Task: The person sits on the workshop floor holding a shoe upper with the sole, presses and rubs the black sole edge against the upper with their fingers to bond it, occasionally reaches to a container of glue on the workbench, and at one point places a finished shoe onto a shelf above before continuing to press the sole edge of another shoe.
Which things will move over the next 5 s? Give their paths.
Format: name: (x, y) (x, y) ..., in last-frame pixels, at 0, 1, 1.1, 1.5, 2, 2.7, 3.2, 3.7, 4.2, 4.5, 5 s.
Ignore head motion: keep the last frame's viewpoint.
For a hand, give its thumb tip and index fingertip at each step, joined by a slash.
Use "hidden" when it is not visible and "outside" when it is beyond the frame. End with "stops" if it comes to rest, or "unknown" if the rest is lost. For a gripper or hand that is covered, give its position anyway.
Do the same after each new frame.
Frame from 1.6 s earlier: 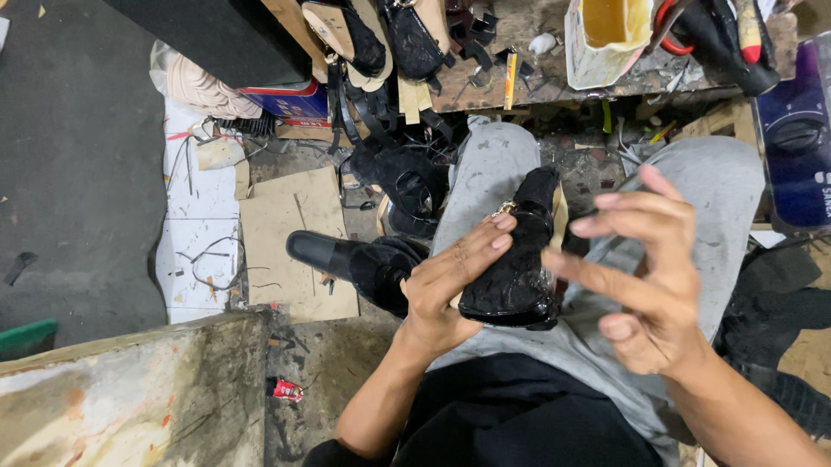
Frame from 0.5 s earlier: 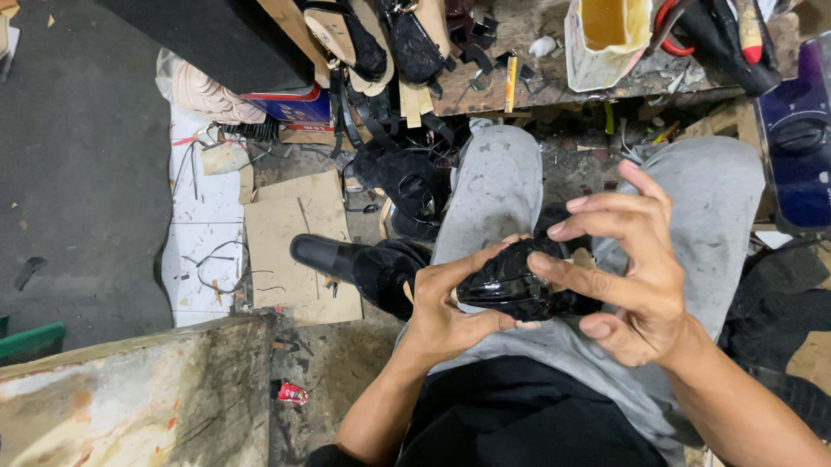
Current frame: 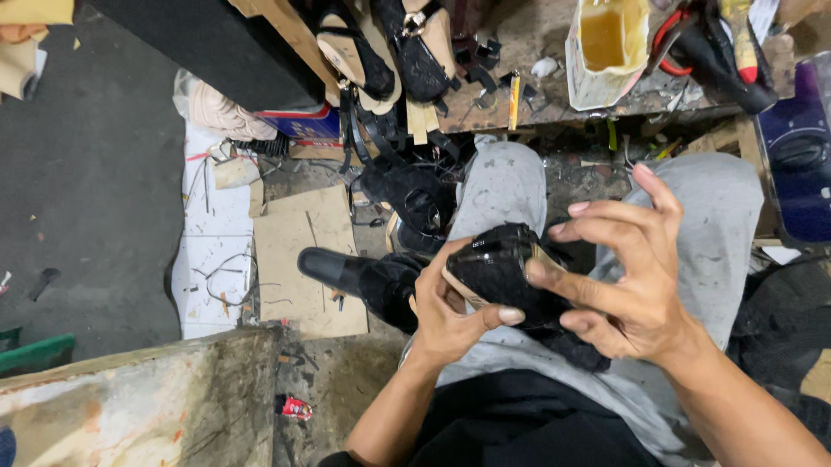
black lace wedge sandal with tan underside: (519, 285) (510, 324) (509, 327) (506, 326) (507, 327) (511, 323) (505, 311) (465, 284) (483, 276) (492, 283) (498, 291)
left hand: (517, 314)/(490, 243) (475, 253)/(491, 216) (476, 253)/(489, 218) (472, 250)/(489, 218) (474, 255)/(489, 219) (479, 256)/(491, 220) (464, 224)/(497, 210) (432, 241)/(490, 238) (449, 230)/(465, 201) (459, 241)/(474, 202) (466, 251)/(476, 207)
right hand: (557, 317)/(531, 267) (538, 292)/(518, 234) (538, 289)/(519, 229) (530, 298)/(513, 251) (533, 291)/(514, 241) (531, 262)/(518, 219) (549, 256)/(536, 230) (578, 48)/(604, 43) (654, 130)/(597, 146) (554, 269)/(500, 210) (536, 276)/(527, 206)

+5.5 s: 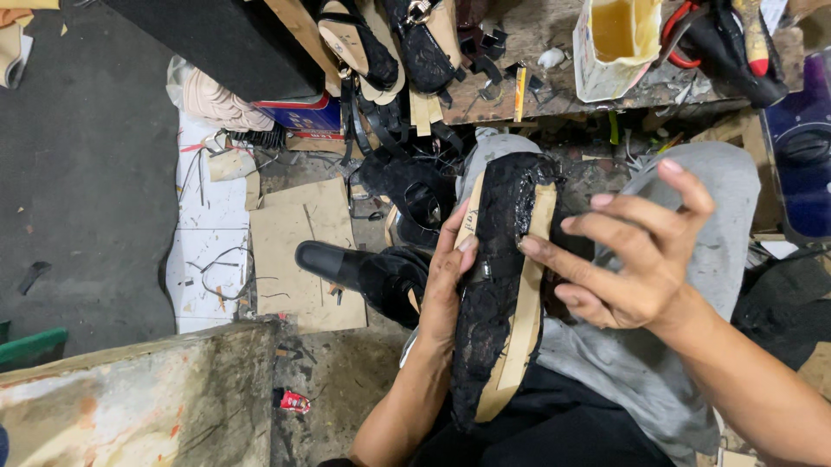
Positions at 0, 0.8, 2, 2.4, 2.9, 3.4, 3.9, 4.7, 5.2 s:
black lace wedge sandal with tan underside: (504, 285) (504, 284) (485, 255) (502, 254) (513, 266) (512, 264) (509, 260) (504, 256) (502, 253)
left hand: (472, 242)/(478, 199) (471, 236)/(482, 191) (449, 233)/(468, 197) (461, 236)/(477, 191) (470, 250)/(485, 202) (466, 254)/(480, 201) (468, 249)/(479, 195) (465, 247)/(473, 197) (462, 246)/(470, 195)
right hand: (550, 296)/(529, 240) (545, 294)/(527, 252) (623, 130)/(602, 133) (564, 297)/(522, 226) (556, 311)/(529, 258) (558, 309)/(538, 256) (551, 328)/(530, 268) (537, 355)/(513, 301) (535, 352)/(505, 308)

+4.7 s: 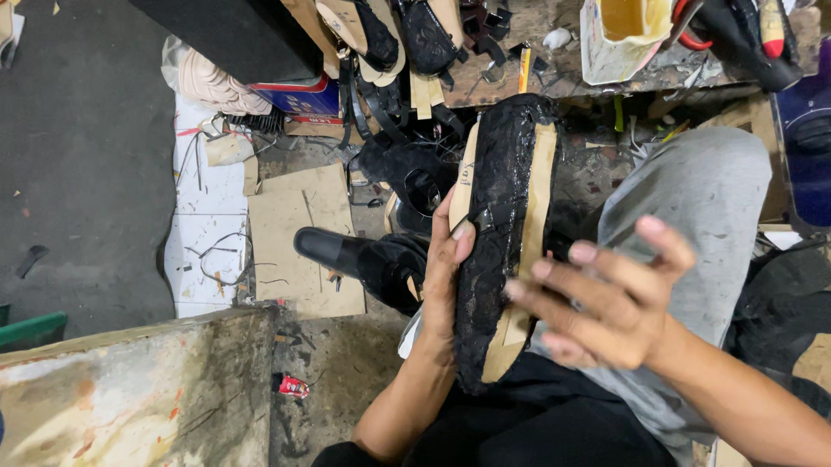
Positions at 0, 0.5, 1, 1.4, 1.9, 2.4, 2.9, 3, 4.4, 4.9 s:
black lace wedge sandal with tan underside: (504, 241) (502, 238) (511, 249) (505, 253) (486, 243) (491, 212) (497, 205) stops
left hand: (464, 231)/(473, 181) (461, 230)/(470, 179) (468, 234)/(480, 183) (471, 229)/(495, 186) (447, 228)/(517, 212) (455, 213)/(483, 174) (458, 222)/(461, 178) (460, 219)/(468, 176) (467, 228)/(465, 179) (469, 227)/(457, 180)
right hand: (535, 341)/(512, 287) (534, 338)/(504, 294) (552, 295)/(526, 254) (550, 242)/(531, 206) outside (633, 58)/(623, 79) (525, 293)/(509, 214) (542, 286)/(522, 219) (540, 294)/(517, 241) (528, 294)/(516, 239)

